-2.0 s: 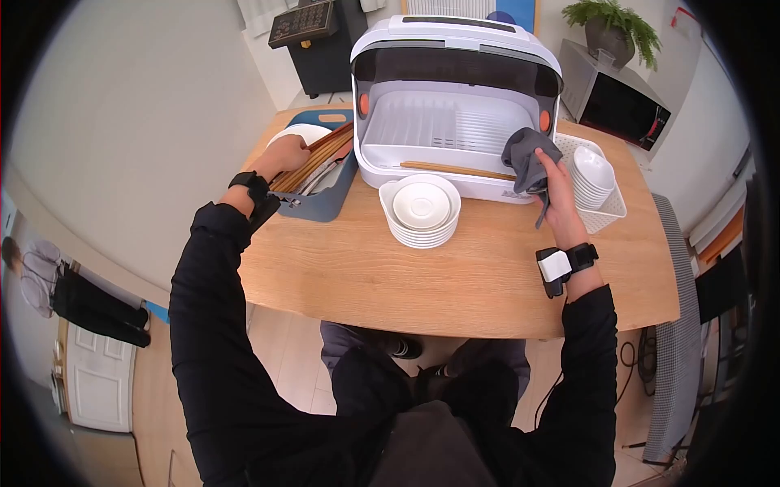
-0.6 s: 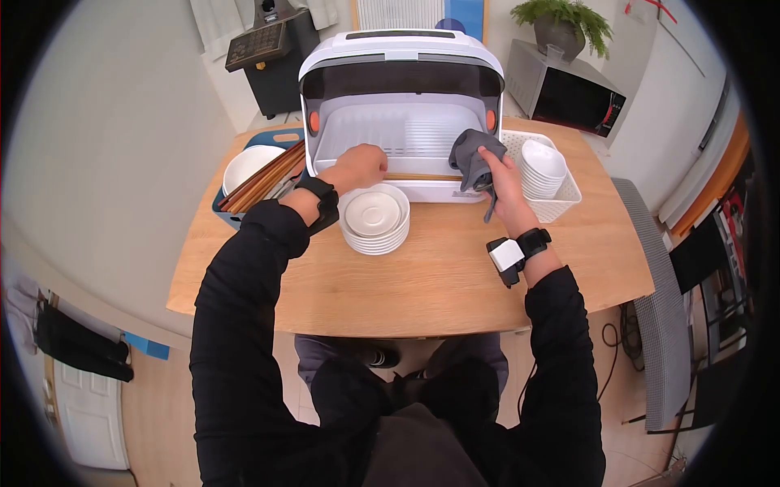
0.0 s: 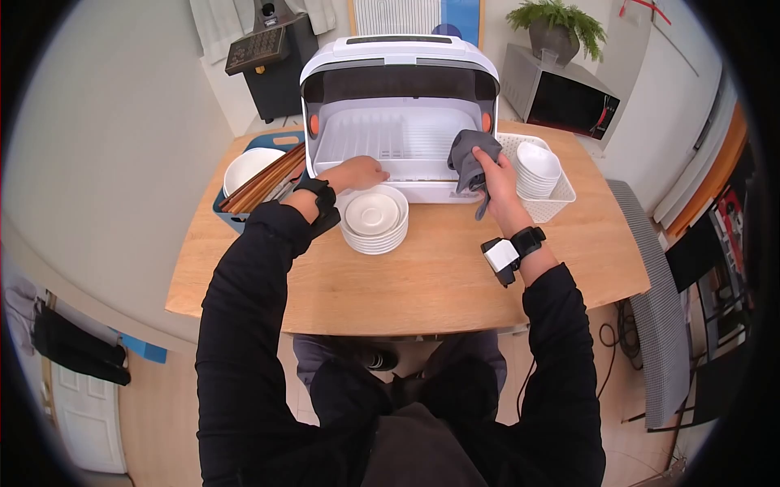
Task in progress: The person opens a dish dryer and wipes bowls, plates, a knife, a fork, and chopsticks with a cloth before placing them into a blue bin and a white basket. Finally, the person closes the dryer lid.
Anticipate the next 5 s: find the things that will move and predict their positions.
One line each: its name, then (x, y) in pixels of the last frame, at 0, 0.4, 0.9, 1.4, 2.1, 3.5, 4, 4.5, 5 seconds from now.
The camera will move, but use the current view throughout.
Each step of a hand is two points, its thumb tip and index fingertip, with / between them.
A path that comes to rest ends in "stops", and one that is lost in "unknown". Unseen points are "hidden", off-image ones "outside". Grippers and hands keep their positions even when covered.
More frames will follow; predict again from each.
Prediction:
gray cloth: (469, 158) (485, 144) (407, 118) (416, 137) (418, 125) (428, 127) (405, 149) (447, 132) (405, 120)
pair of light wooden chopsticks: (407, 179) (408, 179) (391, 139) (398, 143) (418, 119) (364, 122) (334, 118) (328, 110) (407, 135)
left hand: (388, 175)/(374, 180) (384, 178)/(373, 181) (384, 145)/(375, 140) (378, 146)/(375, 137) (372, 138)/(370, 137) (351, 120)/(354, 115) (374, 137)/(377, 122) (350, 122)/(359, 119) (394, 160)/(399, 165)
right hand: (476, 147)/(477, 148) (482, 131)/(491, 130) (414, 163)/(403, 121) (432, 153)/(420, 136) (430, 114)/(425, 117) (439, 145)/(432, 129) (409, 158)/(403, 138) (442, 133)/(451, 120) (406, 127)/(410, 116)

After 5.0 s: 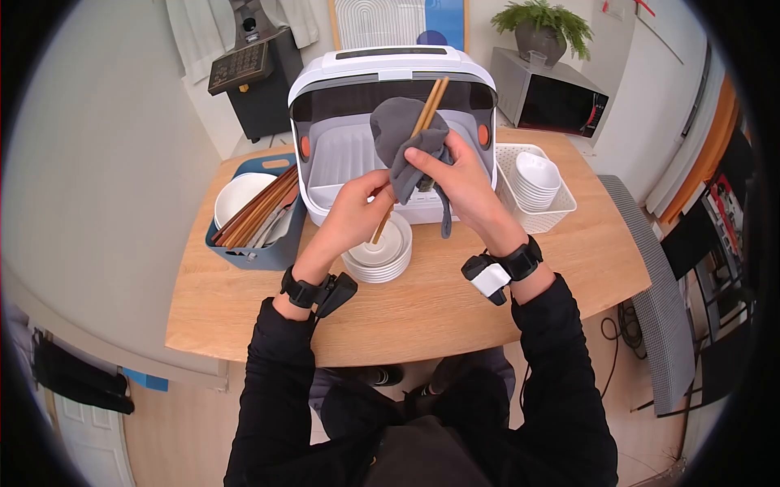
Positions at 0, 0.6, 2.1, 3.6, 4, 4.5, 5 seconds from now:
gray cloth: (407, 144) (476, 136) (475, 172) (490, 163) (399, 169) (462, 164) (400, 149)
pair of light wooden chopsticks: (408, 158) (414, 181) hidden hidden hidden hidden hidden
dark brown chopstick: hidden hidden hidden (420, 190) (372, 184) (373, 179) (410, 149)
left hand: (396, 186)/(401, 191) (385, 206)/(386, 210) (252, 196)/(249, 197) (399, 193)/(399, 191) (385, 191)/(382, 186) (341, 194)/(341, 187) (386, 182)/(391, 173)
right hand: (410, 152)/(411, 139) (479, 134)/(480, 128) (479, 168)/(477, 161) (491, 164)/(491, 150) (417, 187)/(403, 171) (465, 167)/(466, 151) (404, 172)/(416, 137)

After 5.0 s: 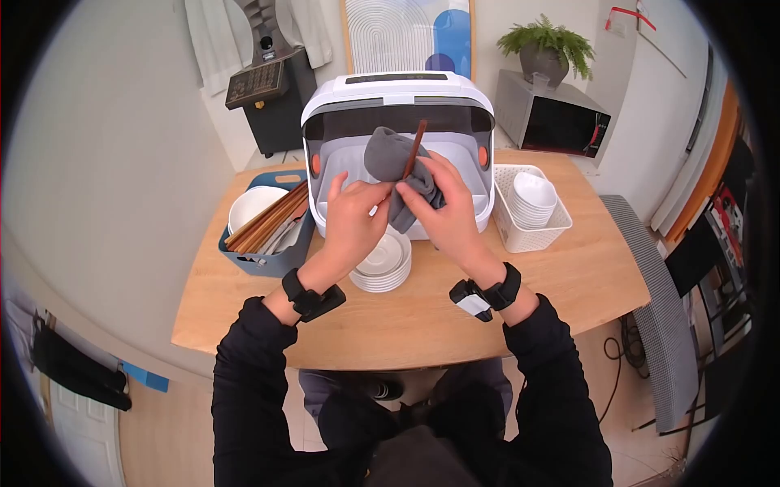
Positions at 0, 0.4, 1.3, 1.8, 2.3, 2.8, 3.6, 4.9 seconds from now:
gray cloth: (399, 168) (418, 171) (449, 184) (407, 248) (438, 223) (454, 232) (457, 242) (536, 275)
dark brown chopstick: (408, 168) (410, 173) (377, 206) (358, 156) (233, 124) (258, 199) (271, 204) hidden
left hand: (387, 198)/(392, 190) (380, 197)/(381, 180) (338, 218)/(341, 207) (387, 186)/(388, 189) (240, 169)/(255, 164) (241, 211)/(240, 211) (253, 214)/(252, 215) (296, 186)/(290, 160)
right hand: (402, 189)/(413, 157) (425, 199)/(420, 170) (468, 196)/(454, 185) (404, 237)/(403, 220) (441, 219)/(444, 203) (454, 229)/(458, 213) (458, 239)/(458, 222) (537, 266)/(547, 253)

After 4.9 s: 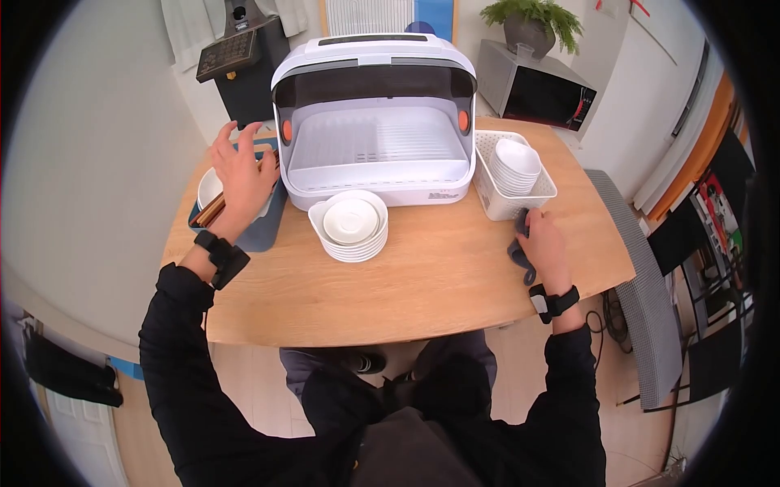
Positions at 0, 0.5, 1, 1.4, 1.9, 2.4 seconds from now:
tinted dish dryer lid: (373, 83) (373, 80) (372, 85) (372, 109) (374, 122) (374, 120)
left hand: (265, 153)/(258, 125) (351, 82)/(348, 50) (371, 90)/(373, 87) (373, 167)/(374, 163) (364, 188)/(368, 189) (364, 188)/(368, 187)
right hand: (521, 234)/(531, 221) (470, 171)/(474, 154) (449, 172)/(447, 162) (400, 170)/(394, 152) (391, 190)/(392, 192) (393, 193)/(390, 193)

